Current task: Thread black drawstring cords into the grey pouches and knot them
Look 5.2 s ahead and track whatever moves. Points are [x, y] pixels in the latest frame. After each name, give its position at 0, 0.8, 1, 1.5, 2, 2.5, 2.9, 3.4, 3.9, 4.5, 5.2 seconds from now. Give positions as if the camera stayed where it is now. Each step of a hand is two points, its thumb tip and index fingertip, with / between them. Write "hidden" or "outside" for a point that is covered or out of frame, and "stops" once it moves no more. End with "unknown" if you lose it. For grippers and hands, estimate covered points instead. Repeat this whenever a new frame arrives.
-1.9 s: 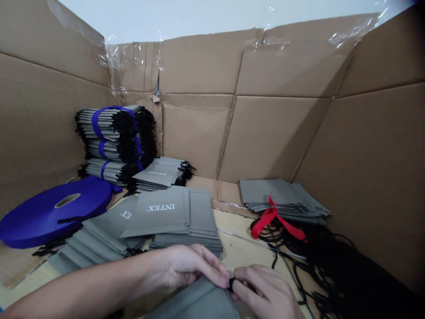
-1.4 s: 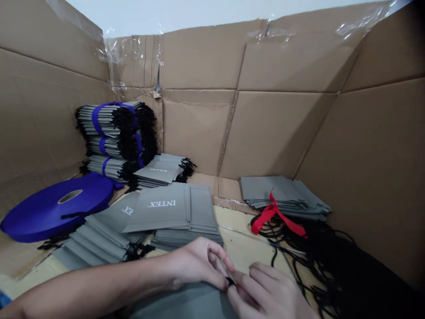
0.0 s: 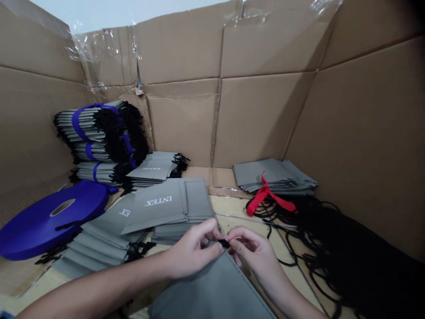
grey INTEX pouch with black drawstring: [207, 294] [207, 297] [209, 299] [209, 305] [207, 300] [199, 300] [202, 298] [202, 298] [197, 296] [199, 296] [202, 297]
left hand: [228, 247]/[219, 245] [231, 251]/[226, 246] [233, 253]/[230, 249] [224, 257]/[231, 260] [228, 244]/[224, 243] [223, 243]/[218, 245] [225, 238]/[224, 246] [229, 242]/[233, 249] [225, 241]/[231, 237] stops
right hand: [227, 238]/[228, 243] [234, 246]/[232, 248] [235, 245]/[234, 252] [232, 243]/[232, 251] [237, 237]/[232, 241] [230, 234]/[229, 243] [231, 230]/[230, 243] [233, 228]/[236, 248] [238, 223]/[236, 242] [235, 230]/[236, 240] [242, 227]/[243, 237]

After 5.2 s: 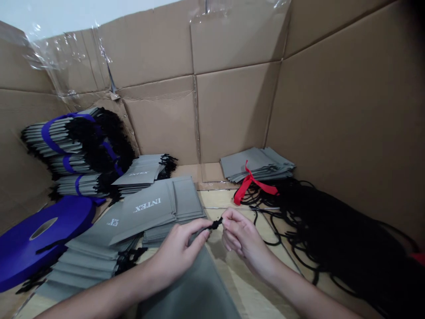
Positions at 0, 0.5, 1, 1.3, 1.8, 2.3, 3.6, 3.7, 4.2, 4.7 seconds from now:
grey INTEX pouch with black drawstring: [189, 291] [188, 288] [187, 290] [187, 290] [185, 292] [187, 294] [185, 293] [185, 296] [183, 300] [186, 303]
left hand: [209, 232]/[217, 226] [209, 230]/[213, 226] [210, 234]/[217, 230] [210, 236]/[218, 234] [213, 237]/[216, 244] [213, 239]/[211, 251] [208, 235]/[210, 245] [206, 237]/[209, 246] [209, 241]/[204, 257] [219, 242]/[216, 239]
right hand: [223, 216]/[226, 226] [223, 219]/[223, 234] [218, 225]/[220, 233] [220, 223]/[221, 235] [211, 239]/[208, 229] [214, 243]/[216, 244] [214, 218]/[221, 247] [212, 222]/[222, 247] [218, 225]/[233, 246] [214, 225]/[222, 248]

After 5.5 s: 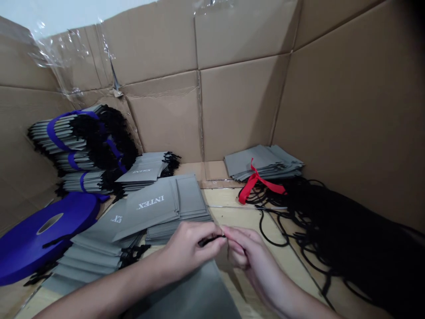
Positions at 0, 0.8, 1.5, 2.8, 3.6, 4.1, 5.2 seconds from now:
grey INTEX pouch with black drawstring: [189, 296] [200, 292] [197, 296] [184, 288] [184, 284] [176, 296] [179, 291]
left hand: [223, 240]/[222, 247] [219, 237]/[218, 241] [210, 243]/[210, 252] [216, 244]/[215, 254] [212, 254]/[210, 259] [213, 233]/[216, 247] [215, 237]/[215, 236]
right hand: [226, 225]/[243, 250] [226, 221]/[238, 241] [226, 249]/[224, 255] [217, 250]/[222, 245] [228, 262]/[228, 254] [225, 214]/[220, 218] [215, 224]/[220, 238]

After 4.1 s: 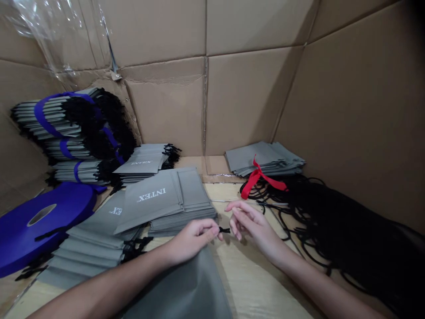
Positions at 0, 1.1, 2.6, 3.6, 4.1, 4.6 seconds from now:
grey INTEX pouch with black drawstring: [183, 290] [185, 285] [192, 286] [189, 283] [186, 283] [186, 285]
left hand: [220, 228]/[221, 241] [222, 232]/[219, 231] [225, 238]/[224, 241] [219, 236]/[227, 243] [223, 244]/[226, 252] [226, 252]/[228, 265]
right hand: [231, 209]/[226, 213] [222, 219]/[226, 233] [221, 223]/[230, 238] [224, 224]/[235, 236] [227, 246]/[224, 246] [231, 254]/[232, 264]

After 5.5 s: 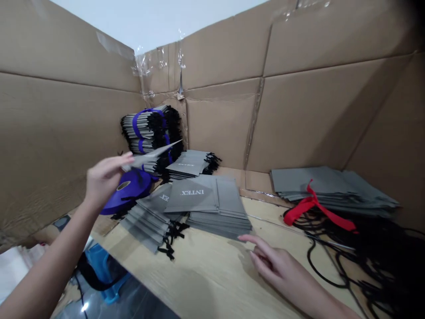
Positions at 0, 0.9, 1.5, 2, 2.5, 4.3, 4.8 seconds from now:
grey INTEX pouch with black drawstring: [147, 157] [151, 226] [154, 230] [154, 271] outside [186, 299] [185, 303]
left hand: [124, 166]/[131, 159] [162, 216]/[169, 211] [142, 250]/[159, 245] unknown
right hand: [251, 252]/[238, 239] [252, 261]/[237, 260] [250, 256]/[237, 251] [212, 270]/[193, 241] [226, 270]/[220, 277] [255, 236]/[261, 248] [264, 235]/[270, 250]

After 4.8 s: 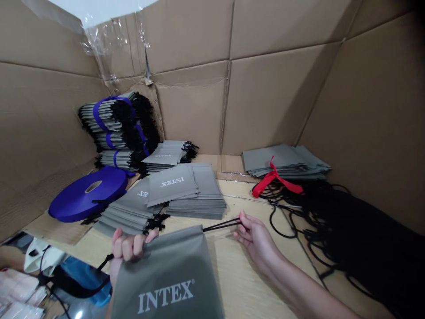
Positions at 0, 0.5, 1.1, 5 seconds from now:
grey INTEX pouch with black drawstring: [166, 286] [161, 297] [196, 288] [220, 265]
left hand: [127, 230]/[131, 263] [104, 260]/[103, 290] [218, 238]/[211, 246] unknown
right hand: [235, 210]/[241, 221] [218, 223]/[224, 231] [241, 207]/[243, 215] [261, 211]/[254, 213]

